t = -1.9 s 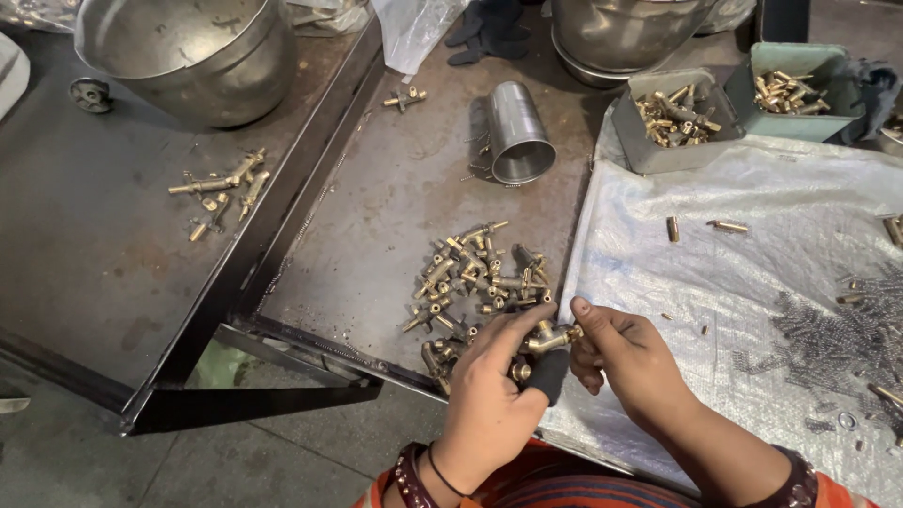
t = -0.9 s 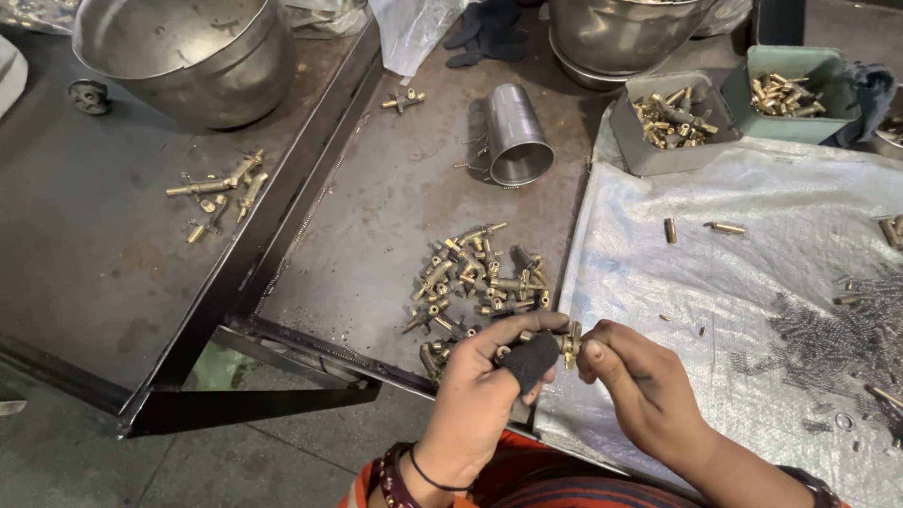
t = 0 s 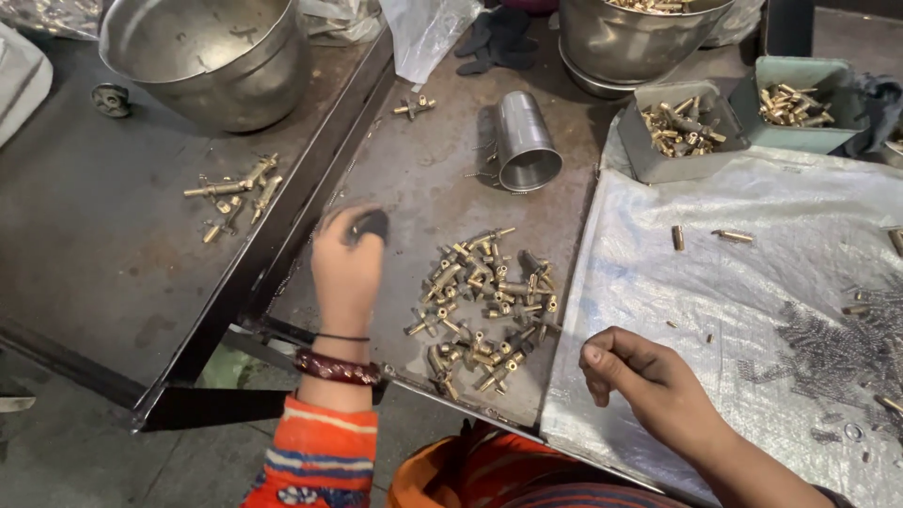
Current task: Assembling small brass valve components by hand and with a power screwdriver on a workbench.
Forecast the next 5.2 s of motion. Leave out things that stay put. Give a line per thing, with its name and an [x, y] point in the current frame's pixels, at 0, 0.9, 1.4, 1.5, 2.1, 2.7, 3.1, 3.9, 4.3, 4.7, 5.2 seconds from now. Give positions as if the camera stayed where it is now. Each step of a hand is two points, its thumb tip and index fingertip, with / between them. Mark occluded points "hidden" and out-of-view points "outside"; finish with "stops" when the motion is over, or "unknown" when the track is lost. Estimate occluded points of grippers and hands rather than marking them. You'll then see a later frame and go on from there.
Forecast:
brass valve: [485, 286] [370, 201] stops
brass valve: [477, 315] [426, 247] stops
brass valve: hidden [470, 323] [573, 351] [578, 351] [591, 352] [531, 303] [373, 231] stops
brass valve: hidden hidden hidden hidden hidden hidden hidden [565, 375] [584, 369] [597, 359] [605, 366]
left hand: [376, 231]/[384, 215] [455, 302]/[473, 297] [544, 384]/[576, 322] [549, 385]/[577, 317] [564, 344]/[574, 357] [493, 324]/[510, 279] [421, 260]/[436, 229] [552, 332]/[578, 329] [562, 343]/[590, 341] [555, 387]/[591, 321] [566, 396]/[591, 347]
right hand: [593, 353]/[587, 377] [589, 369]/[578, 354] [610, 348]/[601, 380] [611, 345]/[604, 382] [616, 356]/[616, 375] [618, 341]/[614, 384] [608, 355]/[610, 388] [608, 363]/[600, 361] [612, 357]/[606, 392] [628, 360]/[620, 397] [641, 371]/[632, 407]

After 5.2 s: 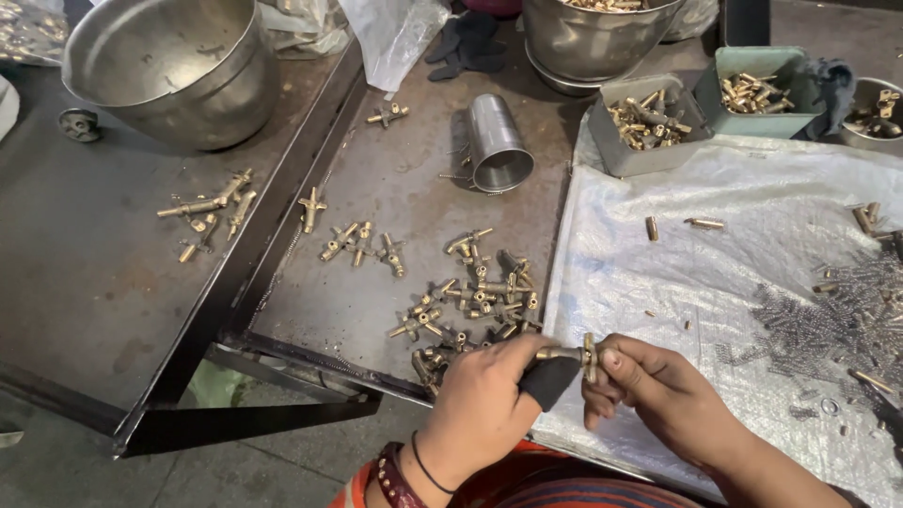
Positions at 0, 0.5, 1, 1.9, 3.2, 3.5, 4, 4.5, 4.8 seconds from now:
brass valve: [570, 354] [565, 352] [508, 316] [330, 208] [330, 208] [330, 208] hidden hidden hidden
brass valve: [468, 240] [468, 240] [468, 240] [544, 309] [566, 344] [526, 316] [328, 198] stops
brass valve: hidden hidden hidden [472, 261] [472, 261] [472, 261] [472, 256] [497, 287] [588, 346]
left hand: [537, 387]/[557, 337] [545, 365]/[564, 330] [484, 342]/[499, 293] [514, 325]/[538, 291] [552, 366]/[575, 324] [510, 333]/[520, 292] [466, 267]/[450, 263] [490, 277]/[506, 261] [566, 354]/[586, 342]
right hand: [609, 356]/[604, 392] [603, 359]/[598, 374] [594, 346]/[581, 372] [601, 330]/[580, 345] [604, 354]/[604, 375] [602, 341]/[592, 373] [585, 360]/[581, 377] [598, 345]/[586, 334] [607, 338]/[595, 344]

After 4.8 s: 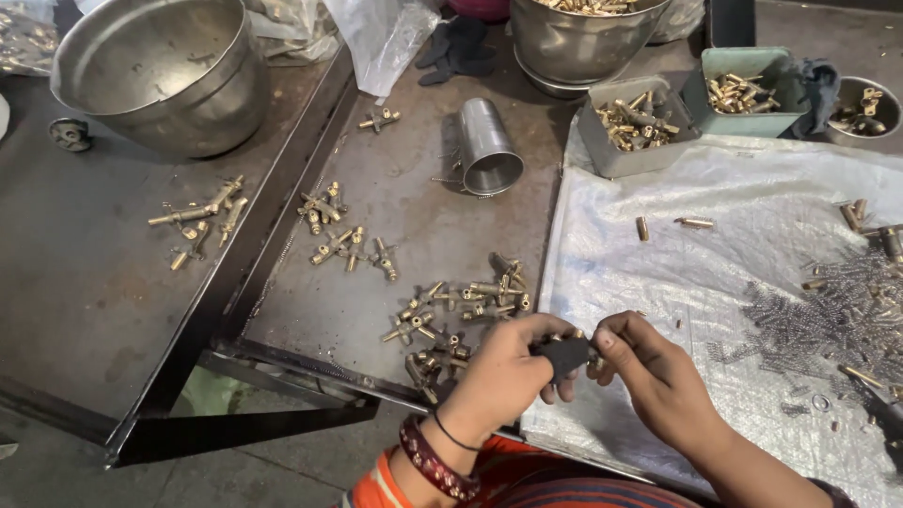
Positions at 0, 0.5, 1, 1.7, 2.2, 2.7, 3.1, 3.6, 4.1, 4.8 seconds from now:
brass valve: [586, 350] [610, 344] [605, 345] [439, 270] [330, 220] stops
brass valve: [508, 268] [508, 268] [508, 268] [508, 268] [512, 260] [599, 333] [594, 341] [598, 350] [535, 308] [377, 245]
brass valve: [492, 289] [492, 289] [492, 289] [492, 289] [492, 289] [492, 289] [492, 289] [492, 289] [504, 287] [517, 283]
left hand: [564, 358]/[584, 346] [573, 373]/[593, 338] [580, 364]/[603, 335] [391, 259]/[402, 225] [482, 265]/[508, 246] [554, 357]/[591, 313] [559, 369]/[586, 326] [563, 361]/[592, 339] [519, 330]/[525, 287] [487, 311]/[500, 278]
right hand: [604, 342]/[592, 348] [631, 325]/[621, 362] [629, 333]/[630, 358] [610, 335]/[608, 368] [605, 342]/[596, 357] [627, 324]/[617, 367] [624, 335]/[623, 378] [619, 354]/[622, 364] [618, 334]/[604, 367] [605, 339]/[591, 357]

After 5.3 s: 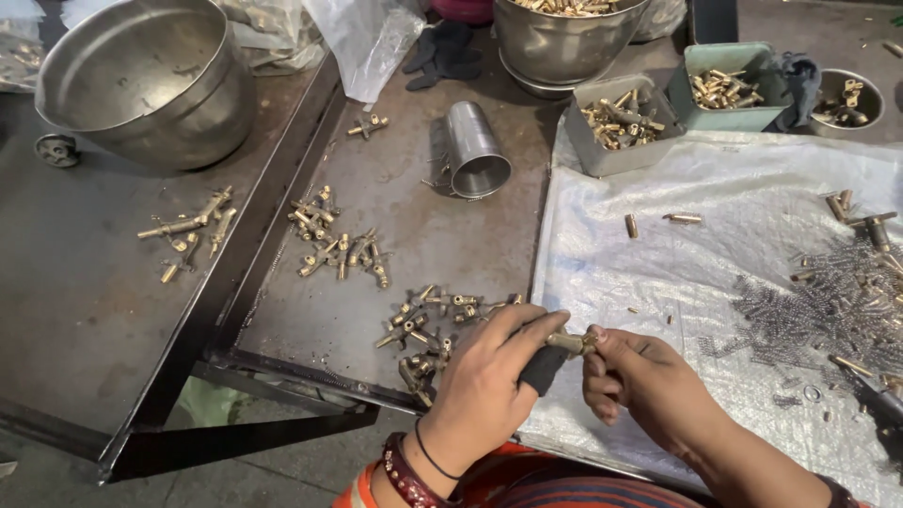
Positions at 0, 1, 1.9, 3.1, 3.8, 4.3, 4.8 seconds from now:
brass valve: [571, 341] [571, 345] [353, 168] stops
brass valve: [413, 305] [413, 305] [416, 295] [560, 345] [569, 346] [556, 343] hidden
left hand: [541, 363]/[562, 315] [554, 363]/[566, 332] [412, 315]/[410, 295] [544, 372]/[561, 323] [540, 362]/[548, 347] [550, 362]/[561, 318] [394, 282]/[386, 235]
right hand: [601, 331]/[598, 370] [608, 331]/[607, 373] [582, 355]/[581, 378] [602, 335]/[594, 374] [597, 346]/[591, 377] [599, 340]/[602, 381] [589, 340]/[586, 374]

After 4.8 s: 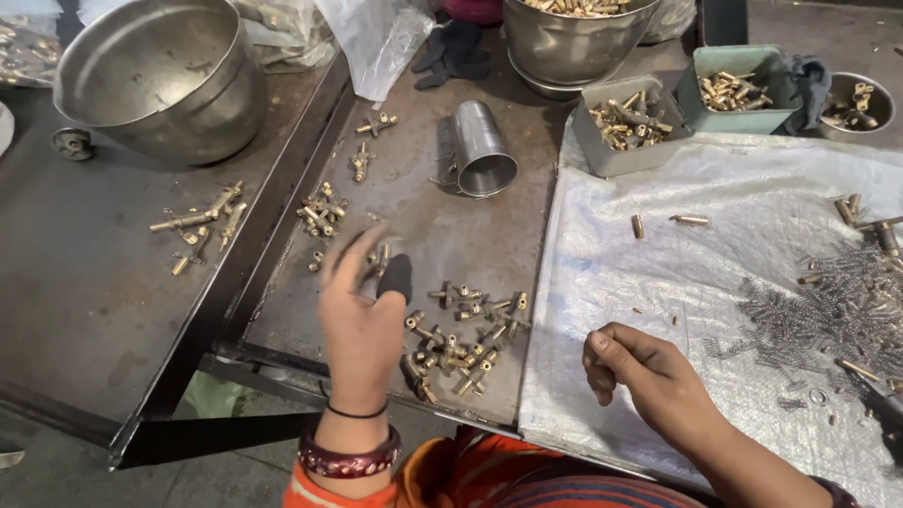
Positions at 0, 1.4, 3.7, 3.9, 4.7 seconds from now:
brass valve: [456, 295] [567, 348] hidden hidden [696, 407]
power screwdriver: [886, 411] [886, 411] hidden [890, 460] outside
left hand: [405, 277]/[398, 231] [529, 369]/[563, 316] [610, 339]/[635, 362] [646, 341]/[684, 352] [736, 452]/[735, 411]

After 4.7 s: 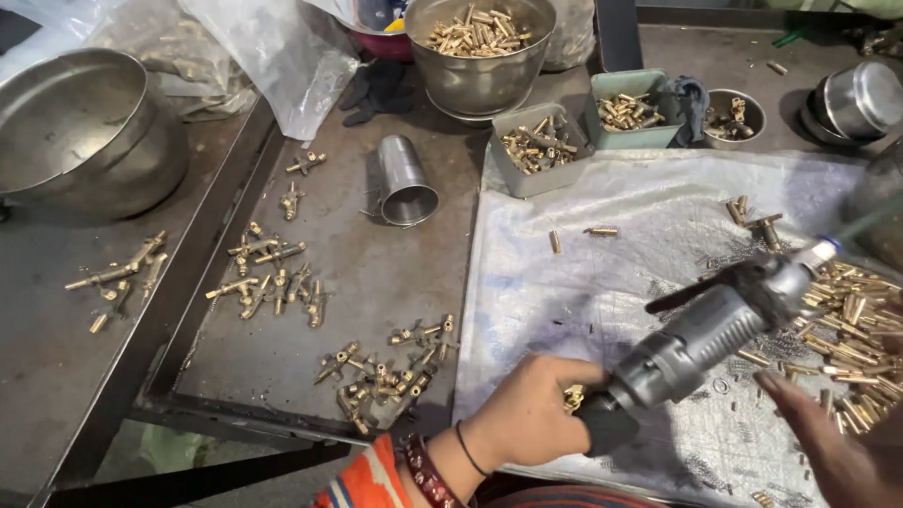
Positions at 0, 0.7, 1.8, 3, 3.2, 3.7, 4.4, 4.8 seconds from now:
brass valve: [574, 398] hidden [547, 365] [563, 391] [560, 391] [541, 372] [562, 361] [574, 354]
power screwdriver: [713, 332] [746, 419] [706, 454] [621, 482] [620, 478] [713, 445] [735, 401] [688, 404]
left hand: [621, 436]/[624, 399] [696, 480]/[739, 360] [550, 316]/[599, 350] [578, 359]/[615, 381] [572, 356]/[609, 378] [547, 322]/[584, 343] [597, 385]/[587, 352] [605, 301]/[608, 322]
right hand: [729, 411]/[758, 313] [700, 435]/[686, 388] [688, 493]/[710, 430] outside/[640, 504] outside [695, 485]/[707, 442] [729, 413]/[716, 428] [671, 423]/[675, 382]

